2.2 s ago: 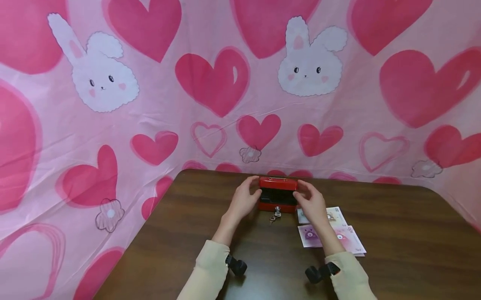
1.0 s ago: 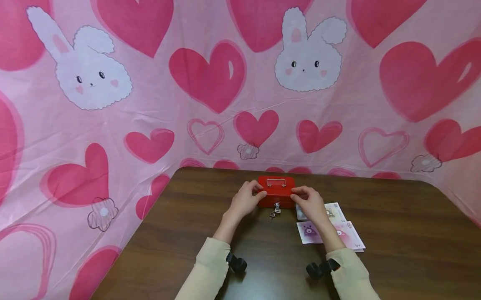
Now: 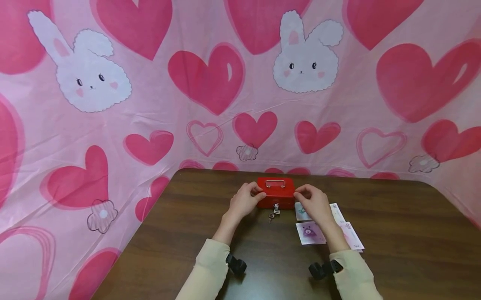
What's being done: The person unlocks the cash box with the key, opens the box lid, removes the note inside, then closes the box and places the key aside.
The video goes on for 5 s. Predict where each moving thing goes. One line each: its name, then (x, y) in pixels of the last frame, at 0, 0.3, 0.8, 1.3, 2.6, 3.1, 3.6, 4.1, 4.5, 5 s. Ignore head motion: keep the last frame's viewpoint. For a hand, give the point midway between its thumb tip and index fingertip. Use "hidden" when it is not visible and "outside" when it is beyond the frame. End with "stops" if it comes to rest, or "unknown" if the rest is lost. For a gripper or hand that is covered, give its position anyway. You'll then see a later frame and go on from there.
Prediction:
right hand: (296, 195) (288, 203) (280, 211) (278, 213) stops

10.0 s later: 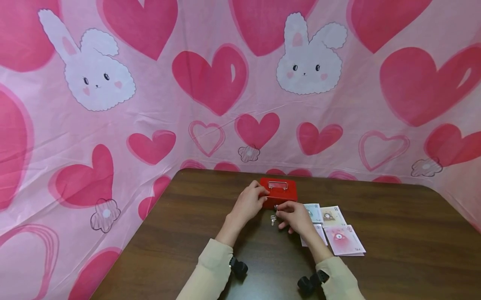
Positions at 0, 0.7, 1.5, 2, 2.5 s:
small silver keys on a ring: (274, 217) (274, 217) (273, 218) (270, 221) (270, 232)
right hand: (277, 213) (277, 213) (276, 214) (272, 218) (272, 230)

